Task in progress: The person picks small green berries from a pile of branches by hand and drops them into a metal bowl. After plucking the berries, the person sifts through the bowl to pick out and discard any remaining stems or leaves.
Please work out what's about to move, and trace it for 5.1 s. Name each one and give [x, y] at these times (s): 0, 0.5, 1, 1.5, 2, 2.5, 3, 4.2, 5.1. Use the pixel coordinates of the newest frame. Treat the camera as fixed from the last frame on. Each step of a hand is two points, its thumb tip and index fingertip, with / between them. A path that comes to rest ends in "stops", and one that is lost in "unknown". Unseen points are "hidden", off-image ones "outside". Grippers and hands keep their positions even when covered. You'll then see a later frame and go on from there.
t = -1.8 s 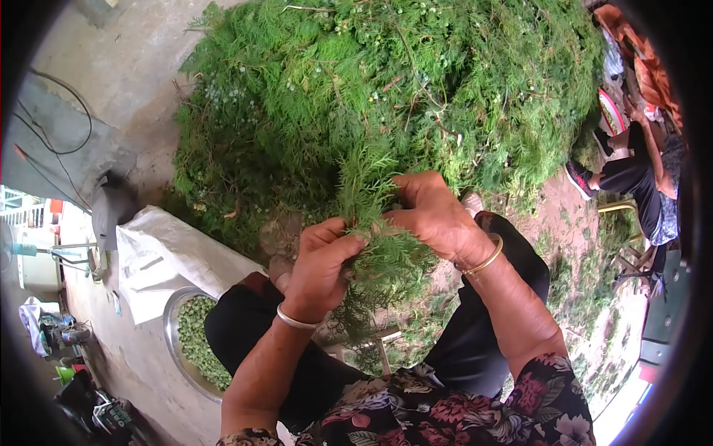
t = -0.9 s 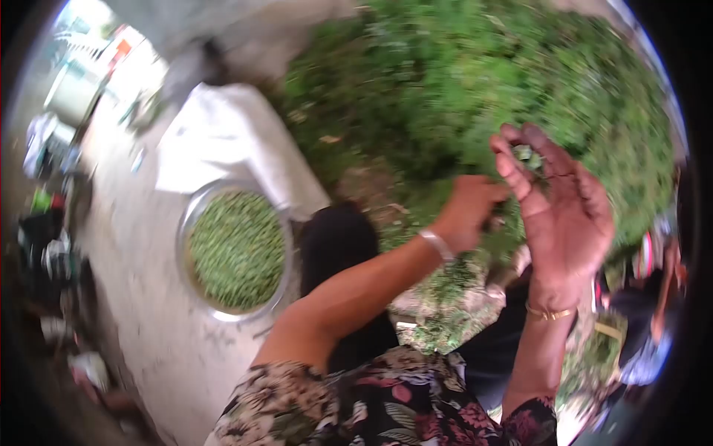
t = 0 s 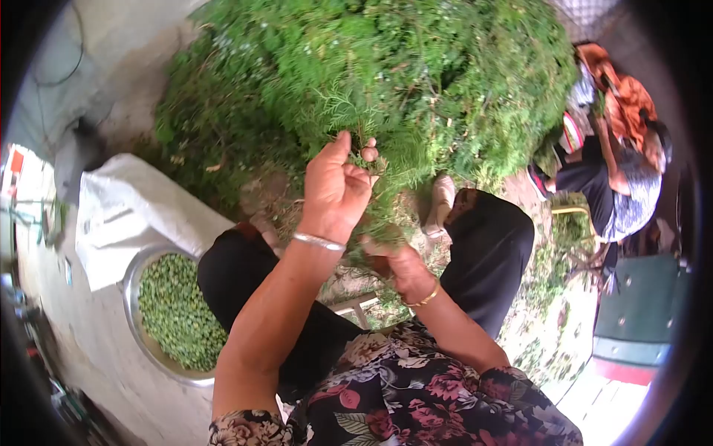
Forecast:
large forked cypress branch: [373, 162] [382, 184] [479, 165] [446, 173] [604, 265] hidden hidden hidden hidden
small leafy cypress sprig: hidden hidden hidden hidden hidden hidden [358, 238] [362, 215] [435, 154]
left hand: [344, 132]/[352, 135] [356, 142]/[350, 148] [314, 131]/[316, 133] [342, 145]/[339, 140] [330, 143]/[326, 146] [339, 209]/[332, 205] [374, 258]/[371, 261] [379, 241]/[386, 229] [363, 161]/[354, 148]
right hand: [363, 235]/[357, 226] [420, 258]/[404, 256] [518, 264]/[495, 235] [486, 273]/[484, 240] [611, 318]/[614, 311] [557, 208]/[557, 201] [471, 137]/[464, 139] [483, 136]/[477, 138] [450, 155]/[467, 164]

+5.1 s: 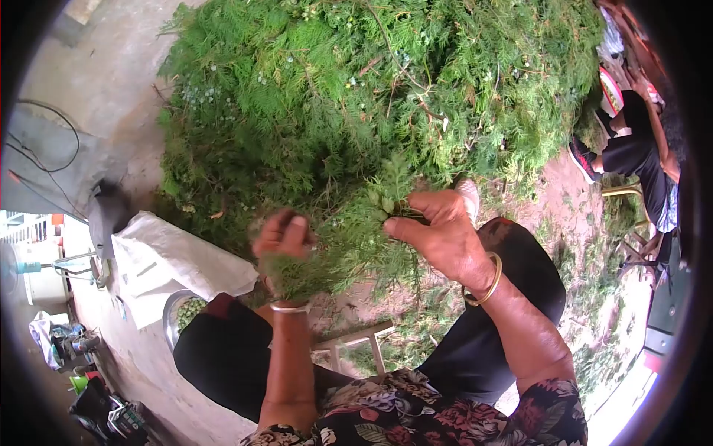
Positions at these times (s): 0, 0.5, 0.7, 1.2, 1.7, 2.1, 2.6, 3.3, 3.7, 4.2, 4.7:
small leafy cypress sprig: [368, 226] [385, 209] [382, 209] [386, 234] hidden hidden hidden hidden hidden hidden hidden
thin brown-stemmed cypress twig: hidden hidden hidden hidden hidden [388, 245] [389, 240] [413, 257] [355, 223] [301, 229] [299, 175]
handful of green berries: hidden hidden hidden [342, 214] [346, 223] [349, 229] hidden hidden hidden hidden [244, 236]
left hand: [309, 224]/[300, 208] [390, 220]/[371, 201] [380, 220]/[371, 199] [325, 210]/[343, 193] [370, 226]/[389, 222] [337, 219]/[346, 223] [385, 250]/[382, 244] [404, 265]/[403, 263] [322, 208]/[325, 210] [285, 224]/[296, 225] [229, 224]/[235, 221]
right hand: [394, 222]/[425, 230] [390, 231]/[409, 236] [390, 234]/[407, 244] [416, 250]/[419, 240] [384, 231]/[390, 220] [413, 216]/[421, 225] [426, 239]/[435, 212] [412, 240]/[422, 236] [400, 213]/[398, 220] [387, 217]/[379, 220] [392, 201]/[386, 208]

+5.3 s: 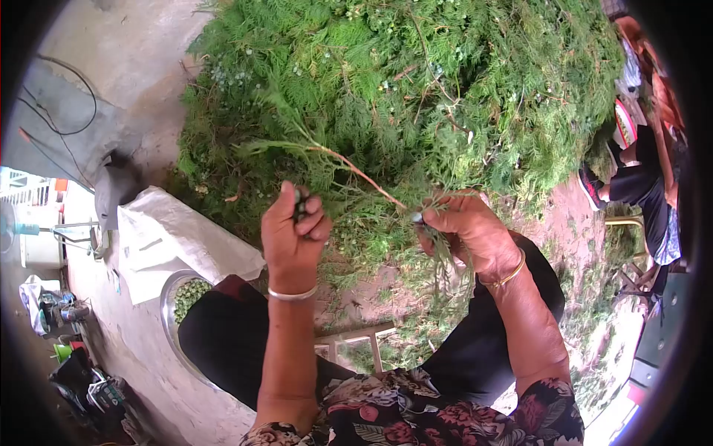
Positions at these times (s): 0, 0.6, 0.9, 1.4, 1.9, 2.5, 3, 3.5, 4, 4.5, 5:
thin brown-stemmed cypress twig: [362, 175] [364, 181] [377, 156] [372, 167] [325, 168] [358, 289] hidden hidden hidden hidden hidden
handful of green berries: [301, 209] [351, 232] [377, 243] [343, 248] [296, 254] [213, 383] hidden hidden hidden hidden hidden
left hand: [299, 189]/[306, 199] [377, 209]/[381, 210] [369, 232]/[375, 225] [403, 220]/[398, 210] [292, 253]/[299, 236] [203, 380]/[205, 378] [215, 353]/[212, 354] [205, 363]/[207, 363] [194, 379]/[196, 374] [255, 394]/[250, 389] [217, 364]/[219, 368]
right hand: [422, 213]/[416, 212] [412, 214]/[400, 213] [417, 207]/[407, 197] [416, 210]/[401, 200] [409, 224]/[391, 215] [404, 307]/[397, 307] [387, 340]/[379, 326] [392, 307]/[389, 302] [176, 373]/[168, 366] [177, 363]/[180, 363] [165, 350]/[168, 352]

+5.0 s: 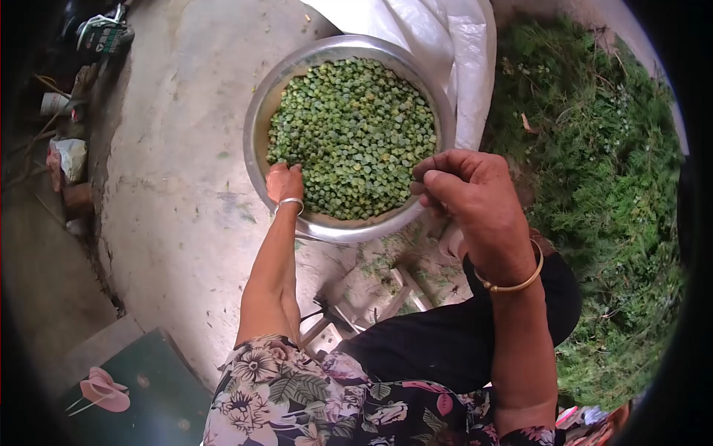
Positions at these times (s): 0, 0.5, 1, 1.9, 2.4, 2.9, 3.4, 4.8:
left hand: [295, 166]/[288, 169] [287, 176]/[288, 178] [357, 153]/[362, 151] [331, 158]/[339, 169] [333, 129]/[327, 121] [344, 112]/[340, 110] [374, 123]/[389, 122] [363, 148]/[362, 144]
right hand: [433, 177]/[418, 177] [420, 161]/[408, 166] [397, 173]/[386, 177] [368, 252]/[376, 249] [368, 323]/[364, 316] [366, 306]/[365, 305] [369, 289]/[366, 288] [410, 175]/[430, 154]

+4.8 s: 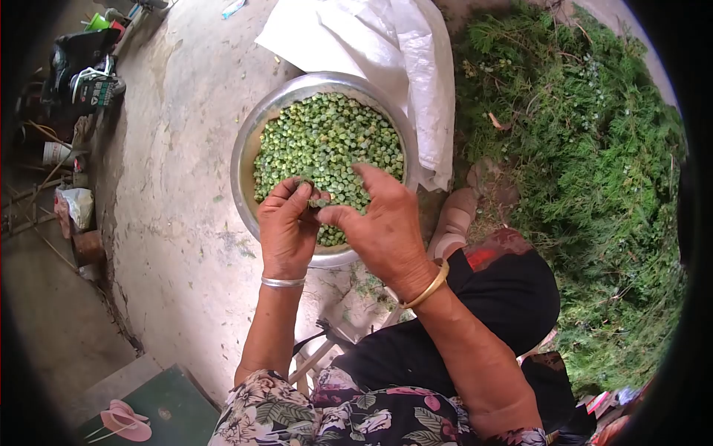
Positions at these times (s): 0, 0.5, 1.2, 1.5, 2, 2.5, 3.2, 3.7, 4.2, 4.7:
left hand: [305, 184]/[305, 180] [331, 240]/[340, 237] [364, 294]/[364, 284] [372, 225]/[372, 218] [368, 202]/[371, 196] [324, 202]/[326, 199] [332, 162]/[333, 158] [342, 156]/[347, 152] [317, 164]/[319, 164] [322, 176]/[324, 173]
right hand: [338, 201]/[357, 180] [350, 189]/[357, 187] [439, 135]/[427, 139] [446, 134]/[437, 135] [436, 142]/[425, 145] [429, 142]/[415, 151] [433, 138]/[420, 145] [428, 137]/[419, 141] [434, 141]/[423, 149] [363, 193]/[373, 184]

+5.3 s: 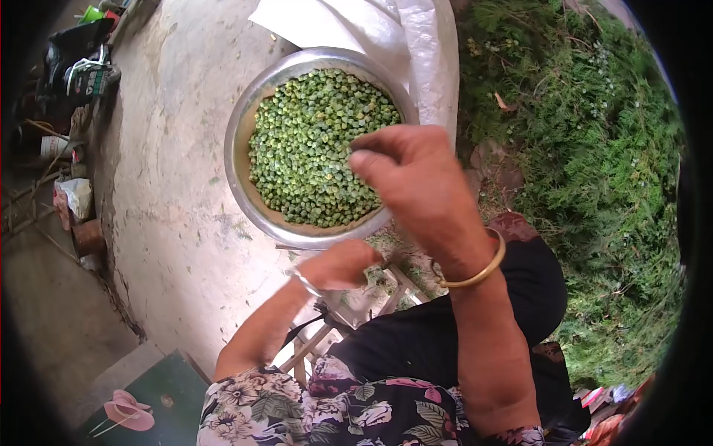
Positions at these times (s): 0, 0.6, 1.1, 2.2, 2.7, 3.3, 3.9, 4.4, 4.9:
left hand: [364, 270]/[381, 261] [353, 185]/[364, 168] [309, 121]/[309, 100] [375, 114]/[374, 114] [334, 166]/[333, 170] [302, 207]/[298, 191] [350, 170]/[350, 169] [359, 133]/[358, 133] [396, 142]/[397, 139]
right hand: [356, 162]/[356, 155] [365, 146]/[358, 152] [303, 230]/[318, 230] [315, 262]/[330, 249] [318, 278]/[329, 267] [317, 227]/[322, 217] [308, 248]/[307, 229] [318, 243]/[320, 221] [313, 248]/[315, 224]

